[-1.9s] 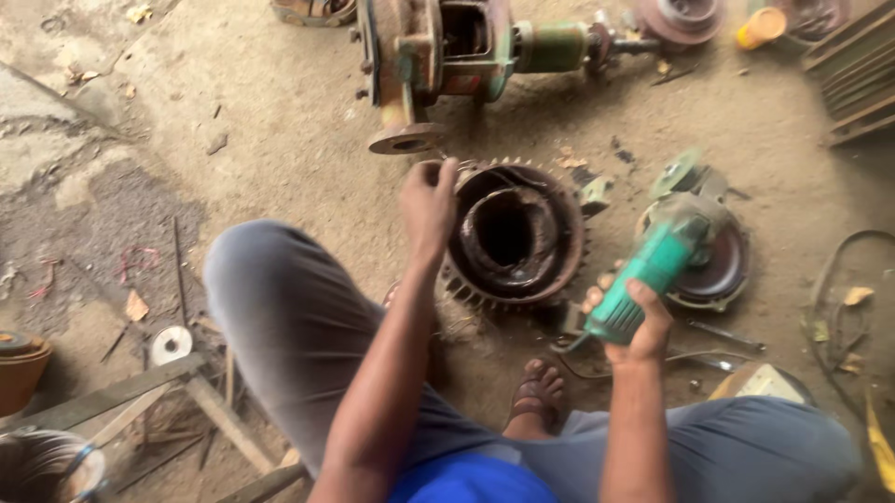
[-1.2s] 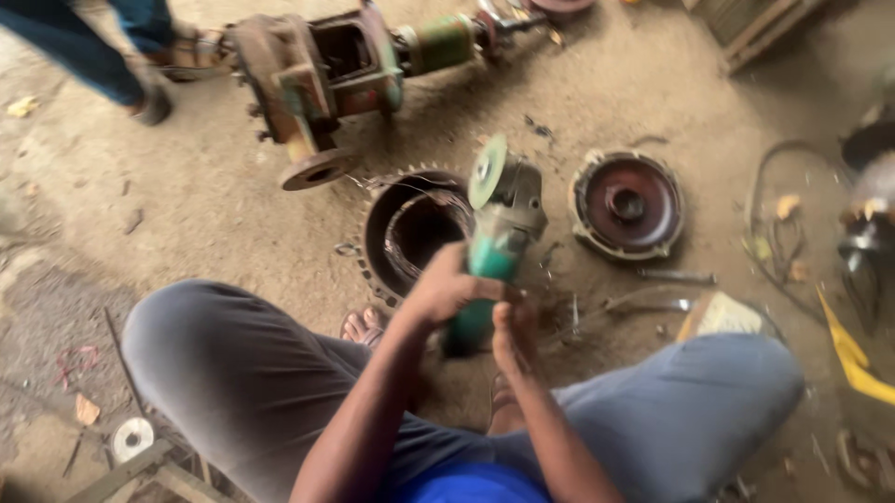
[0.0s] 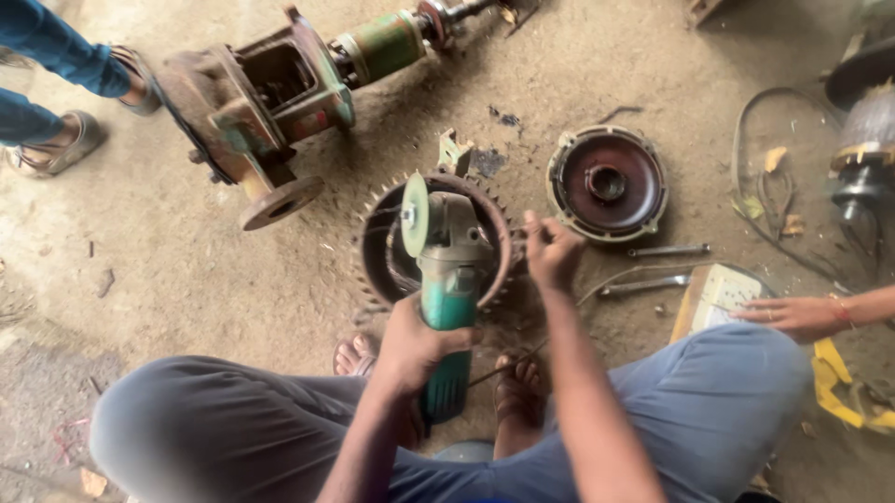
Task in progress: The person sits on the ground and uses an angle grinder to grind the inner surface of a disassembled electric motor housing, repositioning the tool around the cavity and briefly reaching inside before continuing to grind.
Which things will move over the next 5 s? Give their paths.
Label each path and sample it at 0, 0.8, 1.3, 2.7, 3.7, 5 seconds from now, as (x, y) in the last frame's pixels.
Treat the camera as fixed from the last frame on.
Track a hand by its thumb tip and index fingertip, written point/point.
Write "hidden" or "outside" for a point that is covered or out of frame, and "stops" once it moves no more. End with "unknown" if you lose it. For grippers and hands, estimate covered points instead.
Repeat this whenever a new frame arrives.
green angle grinder: (447, 291) (383, 308) (353, 335) (309, 318) (352, 305) (338, 309)
round finned motor housing: (436, 249) (432, 281) stops
left hand: (475, 338)/(463, 310) (416, 344)/(408, 322) (388, 370)/(385, 333) (347, 344)/(337, 324) (385, 337)/(376, 320) (375, 333)/(362, 315)
right hand: (530, 214)/(529, 227) (437, 349)/(436, 350) (388, 318)/(388, 315) (447, 136)/(440, 147) (447, 321)/(447, 290) (461, 267)/(456, 247)

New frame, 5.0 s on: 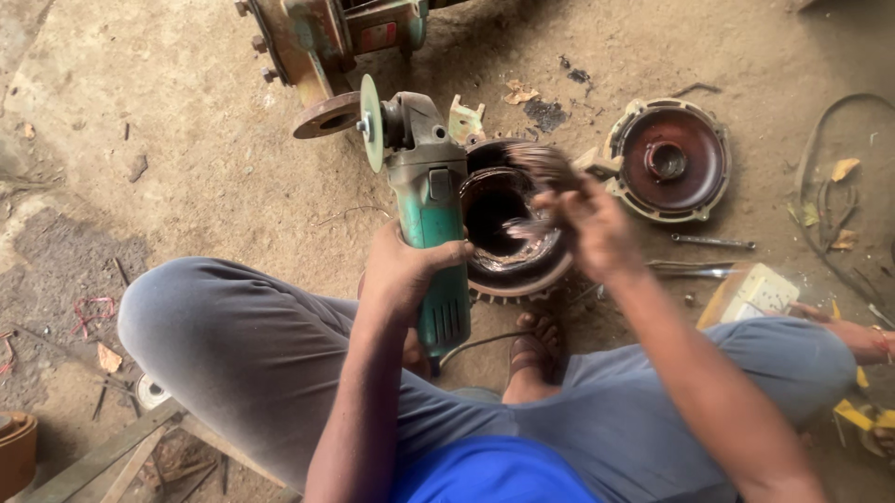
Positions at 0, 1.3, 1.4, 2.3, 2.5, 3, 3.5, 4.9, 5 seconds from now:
green angle grinder: (429, 218) (432, 221) (434, 222) (428, 221) (476, 228) (621, 262) (619, 282) (540, 235) (537, 235)
left hand: (467, 248)/(450, 230) (467, 256)/(453, 240) (469, 257)/(452, 242) (462, 252)/(444, 241) (502, 264)/(487, 253) (631, 318)/(632, 279) (635, 329)/(639, 300) (577, 236)/(579, 239) (572, 234)/(574, 237)
right hand: (551, 205)/(544, 185) (494, 233)/(503, 226) (479, 230)/(490, 224) (501, 230)/(515, 219) (560, 241)/(547, 226) (578, 346)/(581, 309) (580, 350)/(583, 321) (576, 294)/(594, 271) (574, 291)/(592, 267)

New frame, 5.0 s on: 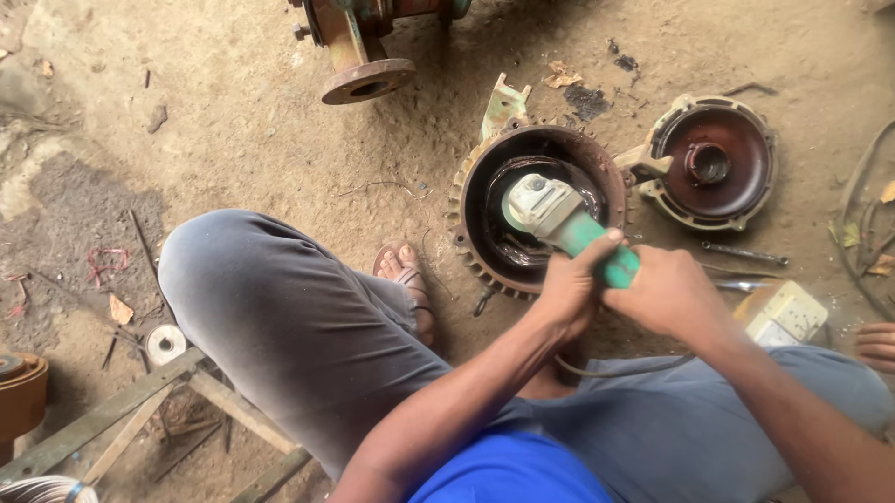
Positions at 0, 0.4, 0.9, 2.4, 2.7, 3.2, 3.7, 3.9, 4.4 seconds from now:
left hand: (614, 236)/(613, 238) (603, 239)/(601, 234) (599, 240)/(598, 233) (600, 221)/(603, 224) stops
right hand: (606, 294)/(627, 271) (599, 295)/(620, 273) (600, 289)/(618, 275) (617, 270)/(632, 255) (612, 269)/(633, 251) stops

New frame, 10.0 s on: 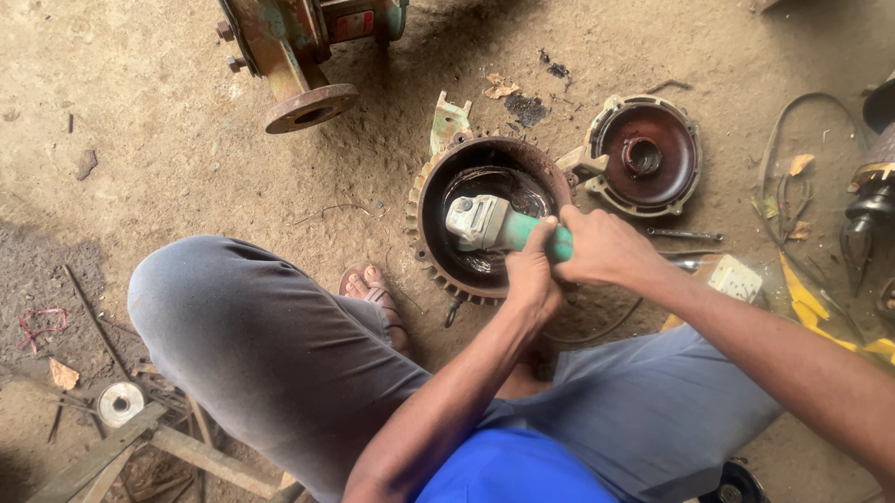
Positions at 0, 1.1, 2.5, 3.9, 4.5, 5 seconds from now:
green angle grinder: (512, 229) (510, 228) (512, 225) (486, 191) (507, 188) (522, 186)
left hand: (549, 221)/(553, 223) (548, 220)/(551, 223) (548, 217)/(549, 220) (504, 161)/(517, 170) unknown

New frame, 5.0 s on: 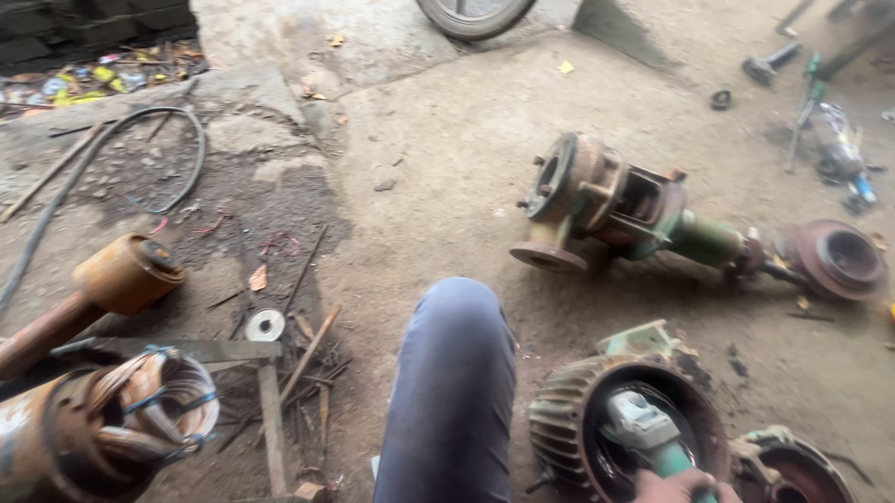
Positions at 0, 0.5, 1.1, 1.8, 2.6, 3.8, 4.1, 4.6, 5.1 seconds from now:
green angle grinder: (663, 450) (665, 465) (667, 472) (669, 472) (668, 472) (665, 468) (666, 468) (660, 466) (657, 466)
left hand: (725, 460)/(714, 467) (708, 487)/(696, 494) (710, 495)/(704, 500) (710, 496)/(703, 501) (709, 495)/(701, 502) (707, 494)/(699, 498) (707, 494)/(702, 498) (700, 492)/(692, 498) (696, 494)/outside
right hand: (673, 496)/(695, 456) outside/(713, 501) outside outside outside outside outside outside outside

